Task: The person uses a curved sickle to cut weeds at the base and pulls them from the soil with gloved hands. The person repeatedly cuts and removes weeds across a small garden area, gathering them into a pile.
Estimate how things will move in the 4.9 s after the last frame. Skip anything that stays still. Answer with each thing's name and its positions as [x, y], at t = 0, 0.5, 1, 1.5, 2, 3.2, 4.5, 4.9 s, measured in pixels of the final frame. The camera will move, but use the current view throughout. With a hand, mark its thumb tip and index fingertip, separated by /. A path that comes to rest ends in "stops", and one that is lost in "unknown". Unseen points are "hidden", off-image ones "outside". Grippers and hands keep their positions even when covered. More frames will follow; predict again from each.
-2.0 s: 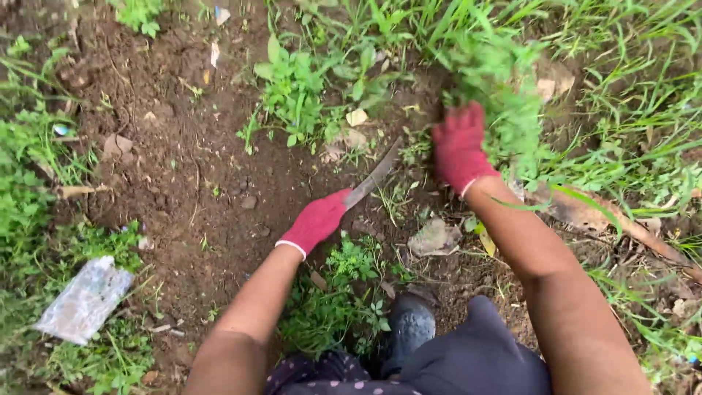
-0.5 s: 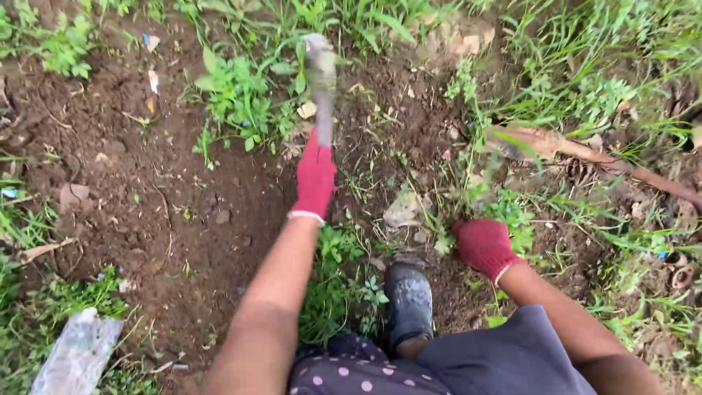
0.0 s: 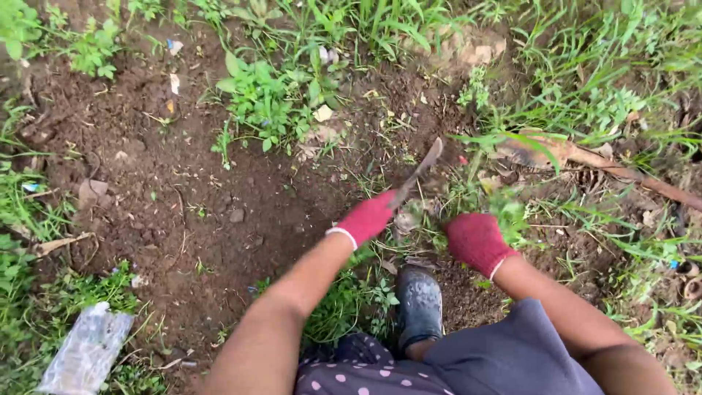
curved metal sickle: [417, 176] [391, 160] [393, 161] [394, 169] [413, 165] [415, 191] [367, 162] [349, 169]
bunch of green weeds: [483, 203] [470, 206] [438, 188] [431, 148] [444, 168] [455, 183] [356, 259] [356, 259]
left hand: [380, 209]/[391, 195] [369, 181]/[365, 186] [369, 174]/[361, 196] [357, 165]/[368, 169] [373, 178]/[386, 160] [371, 200]/[385, 183] [342, 201]/[340, 187] [325, 214]/[325, 197]
right hand: [456, 232]/[457, 239] [453, 238]/[452, 243] [430, 213]/[430, 216] [436, 174]/[438, 170] [452, 187]/[450, 193] [462, 206]/[462, 217] [419, 243]/[409, 242] [394, 199]/[375, 186]

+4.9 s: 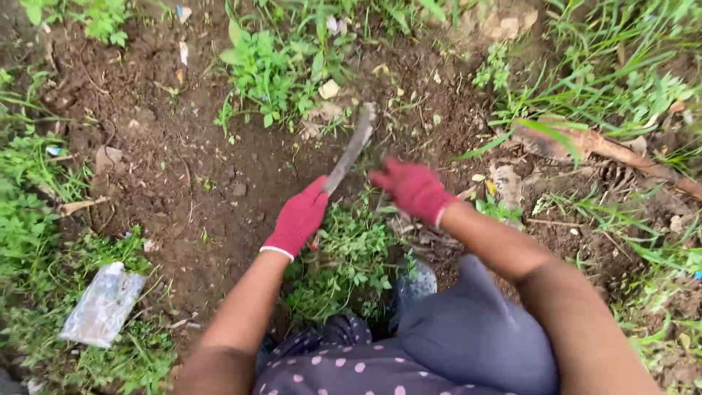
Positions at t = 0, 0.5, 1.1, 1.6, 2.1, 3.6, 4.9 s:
curved metal sickle: [352, 150] [396, 65] [441, 114] [421, 109] [427, 117] [461, 76] [467, 139]
dry brown palm stalk: [605, 148] [605, 148] [650, 155] [598, 171] [584, 307] [526, 280] [526, 280]
left hand: [324, 196]/[327, 178] [363, 113]/[366, 87] [416, 126]/[416, 112] [384, 147]/[390, 131] [390, 156]/[397, 139] [416, 116]/[419, 106] [439, 144]/[452, 133]
right hand: [399, 183]/[380, 169] [413, 211]/[419, 215] [524, 129]/[546, 119] [493, 181]/[495, 167] [485, 279]/[489, 267] [502, 134]/[503, 139] [520, 157]/[515, 157]

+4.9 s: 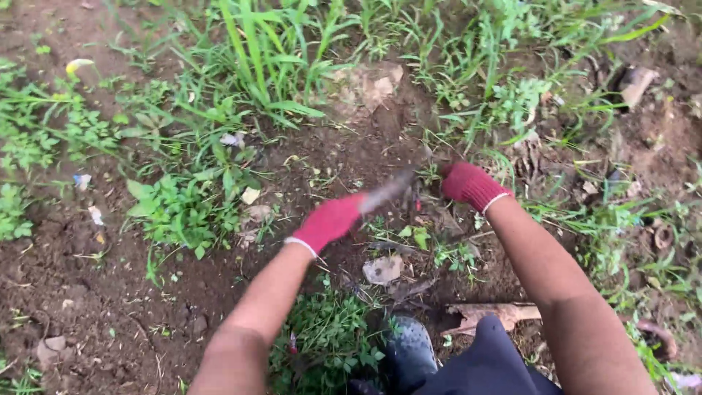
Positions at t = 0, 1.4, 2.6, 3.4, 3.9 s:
curved metal sickle: [385, 192] [422, 160] [430, 214] [456, 213] [454, 207]
left hand: [360, 208]/[368, 192] [389, 193]/[393, 178] [396, 226]/[415, 207] [420, 228]/[428, 224] [401, 227]/[421, 205]
right hand: [447, 181]/[443, 180] [445, 233]/[448, 234] [476, 214]/[477, 222] [477, 241]/[477, 248] [473, 242]/[468, 242]

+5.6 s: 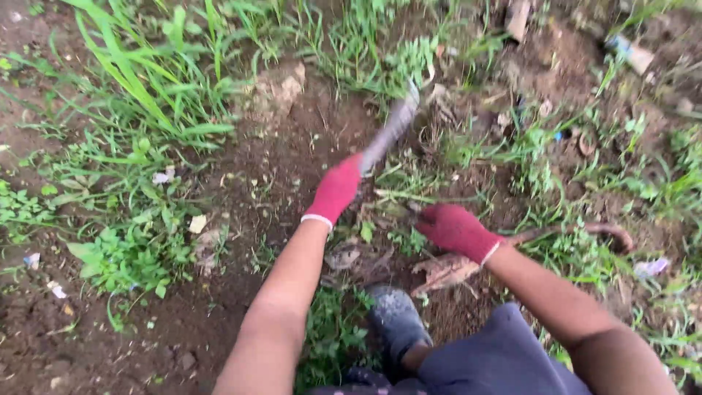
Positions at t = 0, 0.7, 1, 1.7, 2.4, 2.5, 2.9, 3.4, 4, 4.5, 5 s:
curved metal sickle: [389, 132] [409, 160] [416, 201] [425, 171] [429, 156] [418, 148] [426, 202] [428, 115] [445, 132] [396, 209] [323, 157]
left hand: [363, 172]/[367, 157] [371, 196]/[368, 193] [364, 212]/[379, 203] [385, 197]/[392, 183] [395, 202]/[399, 188] [387, 197]/[388, 182] [401, 224]/[404, 217] [416, 172]/[416, 159] [413, 188]/[418, 178] [383, 209]/[378, 205] [322, 225]/[318, 216]
right hand: [417, 225]/[430, 228] [472, 158]/[481, 165] [491, 157]/[497, 159] [505, 160]/[506, 158] [511, 147]/[513, 147] [510, 142]/[511, 142] [489, 126]/[486, 125] [494, 176]/[496, 173] [501, 181]/[501, 182] [430, 205]/[434, 194] [386, 201]/[383, 191]

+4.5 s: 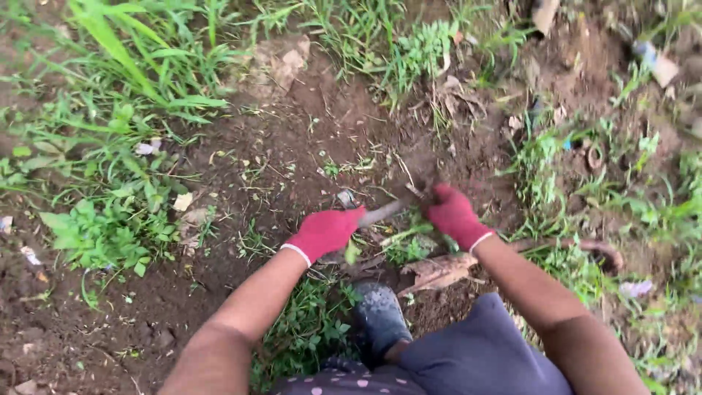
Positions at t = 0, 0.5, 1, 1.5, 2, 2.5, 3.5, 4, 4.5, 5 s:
curved metal sickle: [382, 213] [307, 144] [305, 217] outside outside outside [55, 312] [65, 291] [19, 286] [44, 260]
left hand: [367, 213]/[363, 204] [300, 220]/[297, 209] [281, 250]/[284, 232] outside [1, 366]/[43, 366] outside [83, 348]/[99, 352] [74, 327]/[108, 333] [40, 311]/[87, 320] [70, 295]/[85, 304]
right hand: [419, 209]/[425, 197] [372, 202]/[370, 190] [337, 195]/[333, 174] [290, 232]/[283, 216] outside/[49, 363] [38, 302]/[38, 291] [147, 262]/[149, 255] [150, 261]/[153, 253] [106, 256]/[87, 241] [111, 239]/[106, 231]

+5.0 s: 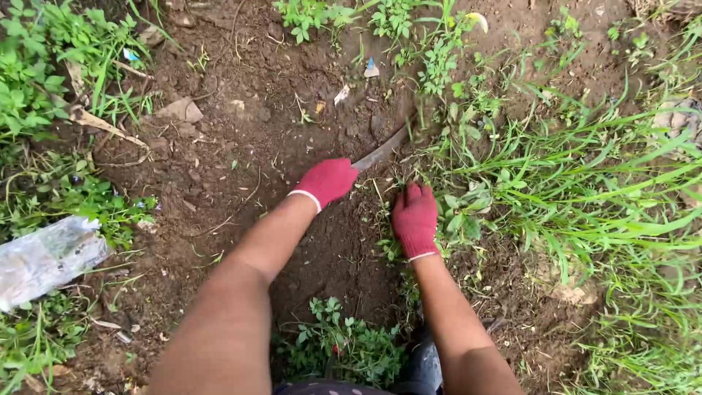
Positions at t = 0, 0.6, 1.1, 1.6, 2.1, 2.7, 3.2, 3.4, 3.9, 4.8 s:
curved metal sickle: [382, 151] [368, 112] [380, 97] [391, 166] [351, 153] [371, 222] [365, 198] [322, 125] [389, 176] [369, 199]
left hand: [350, 177]/[339, 186] [351, 158]/[336, 171] [348, 145]/[357, 132] [350, 177]/[366, 170] [326, 192]/[330, 186] [335, 248]/[342, 242] [329, 233]/[342, 217] [323, 176]/[318, 152] [347, 199]/[362, 202] [335, 220]/[344, 214]
right hand: [402, 194]/[407, 186] [455, 155]/[453, 157] [434, 162]/[433, 168] [401, 201]/[403, 200] [388, 191]/[407, 186] [400, 223]/[404, 215] [399, 204]/[416, 188] [414, 203]/[418, 200] [422, 223]/[426, 221] [398, 223]/[417, 212]

